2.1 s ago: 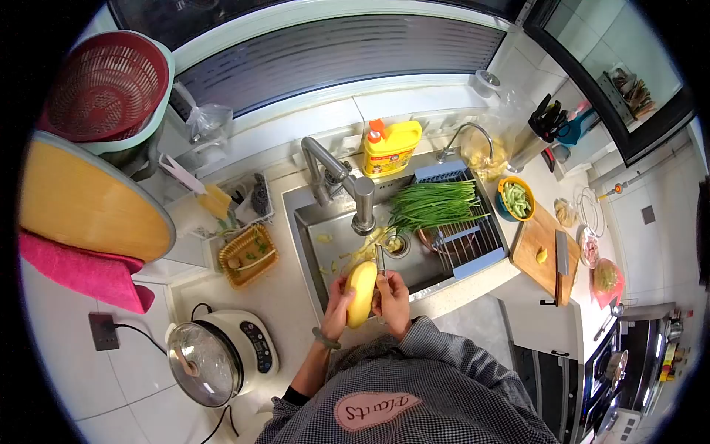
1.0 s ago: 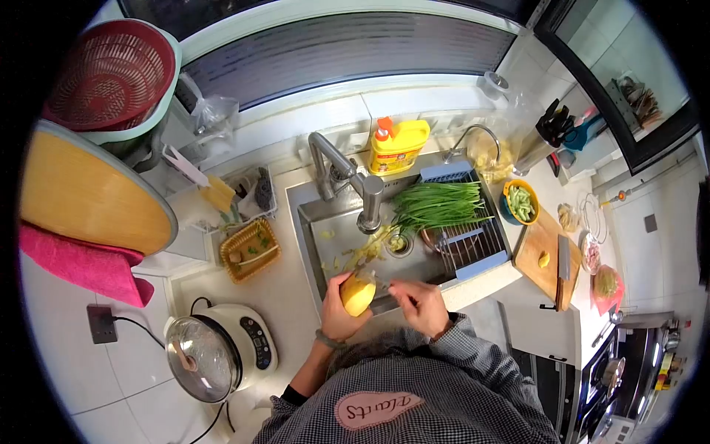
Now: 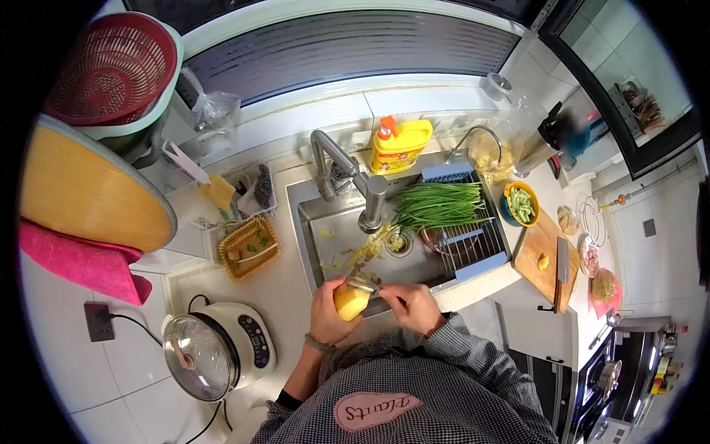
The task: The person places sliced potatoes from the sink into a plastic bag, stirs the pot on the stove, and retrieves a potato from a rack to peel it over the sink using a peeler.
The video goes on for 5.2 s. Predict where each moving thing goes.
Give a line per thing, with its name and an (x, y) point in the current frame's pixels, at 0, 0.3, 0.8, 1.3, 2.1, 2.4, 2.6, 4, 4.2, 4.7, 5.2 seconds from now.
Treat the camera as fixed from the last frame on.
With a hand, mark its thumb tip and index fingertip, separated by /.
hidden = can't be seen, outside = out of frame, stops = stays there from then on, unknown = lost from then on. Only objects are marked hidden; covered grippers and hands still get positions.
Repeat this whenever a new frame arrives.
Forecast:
large yellow potato: (351, 300) (349, 299) (343, 297) (350, 304) (347, 311) (367, 306) (357, 300) (342, 293) (343, 301) stops
metal vegetable peeler: (369, 287) (370, 296) (374, 298) (369, 294) (381, 285) (362, 272) (366, 270) (354, 299) (367, 271) (360, 285) (354, 294)
left hand: (357, 312)/(342, 281) (357, 312)/(341, 281) (357, 310)/(335, 280) (359, 314)/(340, 284) (359, 322)/(338, 289) (381, 328)/(364, 290) (345, 296)/(336, 273) (321, 280)/(343, 277) (324, 284)/(348, 283) (322, 288)/(351, 288) (319, 290)/(349, 291)
right hand: (390, 296)/(383, 288) (388, 298)/(385, 290) (386, 301)/(383, 294) (384, 304)/(381, 294) (386, 291)/(385, 289) (372, 279)/(350, 285) (373, 280)/(356, 283) (368, 305)/(366, 298) (373, 283)/(374, 275) (370, 293)/(370, 286) (367, 299)/(367, 292)

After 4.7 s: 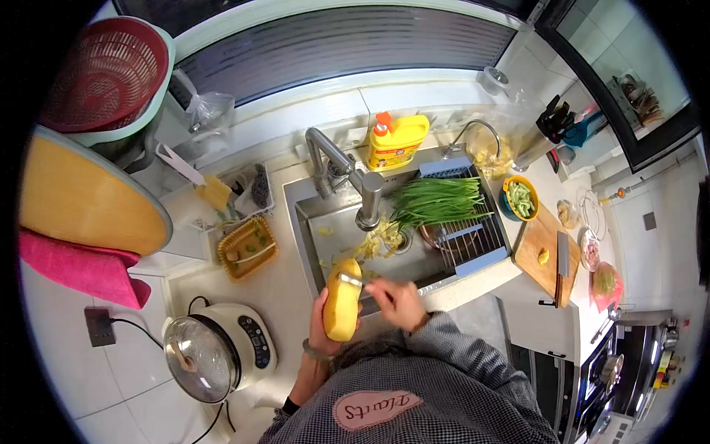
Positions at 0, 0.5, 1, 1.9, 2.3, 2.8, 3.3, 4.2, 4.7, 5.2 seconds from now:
metal vegetable peeler: (358, 283) (352, 293) (348, 297) (359, 268) (364, 298) (355, 292) (378, 266) (347, 301) (352, 266) (346, 290)
left hand: (320, 287)/(350, 286) (317, 290)/(347, 290) (312, 290)/(345, 291) (324, 302)/(332, 280) (315, 290)/(323, 268) (327, 285)/(329, 266) (303, 292)/(335, 280) (310, 276)/(337, 273) (308, 287)/(338, 284) (312, 282)/(339, 280)
right hand: (369, 292)/(368, 284) (366, 298)/(366, 290) (365, 293)/(362, 285) (370, 275)/(371, 270) (376, 299)/(377, 290) (369, 296)/(369, 287) (388, 276)/(391, 270) (366, 305)/(365, 296) (360, 274)/(362, 269) (361, 295)/(358, 288)

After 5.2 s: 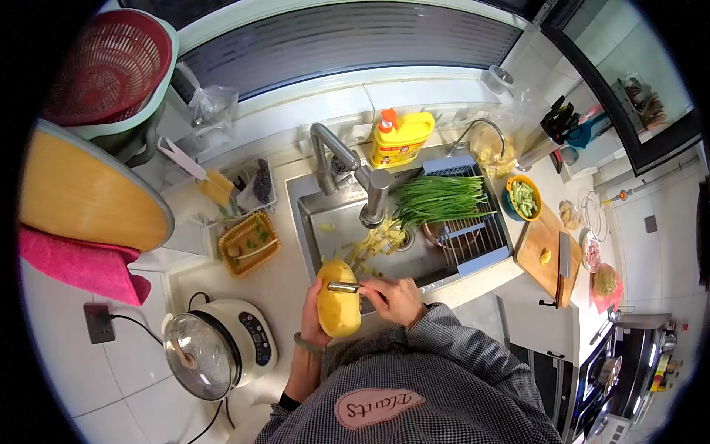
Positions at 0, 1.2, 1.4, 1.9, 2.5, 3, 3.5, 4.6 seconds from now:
large yellow potato: (338, 299) (339, 309) (339, 312) (345, 313) (338, 290) (343, 303) (331, 290) (332, 287)
metal vegetable peeler: (349, 287) (356, 276) (371, 264) (373, 261) (353, 319) (355, 274) (372, 275) (349, 291)
left hand: (315, 280)/(342, 278) (317, 291)/(349, 289) (314, 292)/(351, 290) (321, 289)/(352, 289) (314, 272)/(347, 265) (318, 286)/(351, 280) (304, 275)/(338, 263) (306, 270)/(331, 262)
right hand: (364, 293)/(361, 286) (369, 279)/(370, 273) (379, 272)/(379, 268) (382, 271)/(383, 266) (367, 322)/(367, 312) (368, 278)/(369, 272) (385, 284)/(385, 280) (364, 294)/(363, 289)

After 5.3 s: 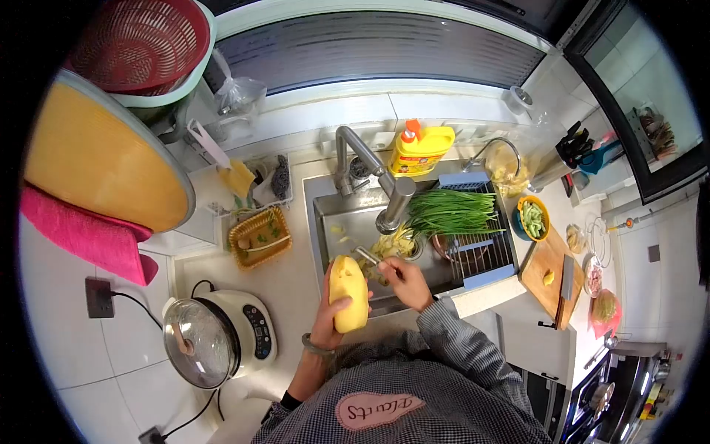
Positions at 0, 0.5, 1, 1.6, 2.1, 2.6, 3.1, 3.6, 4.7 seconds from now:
large yellow potato: (348, 294) (355, 298) (353, 300) (348, 299) (355, 301) (351, 300) (358, 300) stops
metal vegetable peeler: (373, 259) (360, 301) (375, 289) (359, 294) (364, 294) (377, 261) (379, 282) (382, 281) (390, 266)
left hand: (341, 288)/(345, 268) (369, 325)/(344, 267) (366, 324)/(345, 273) (354, 321)/(347, 281) (358, 325)/(358, 286) (364, 327)/(341, 276) (367, 324)/(348, 277) (363, 320)/(349, 277) (372, 324)/(350, 284)
right hand: (382, 268)/(383, 267) (378, 300)/(376, 293) (388, 292)/(386, 288) (378, 290)/(378, 286) (381, 295)/(380, 289) (386, 269)/(389, 270) (396, 279)/(396, 282) (397, 288)/(402, 284) (399, 278)/(400, 275)

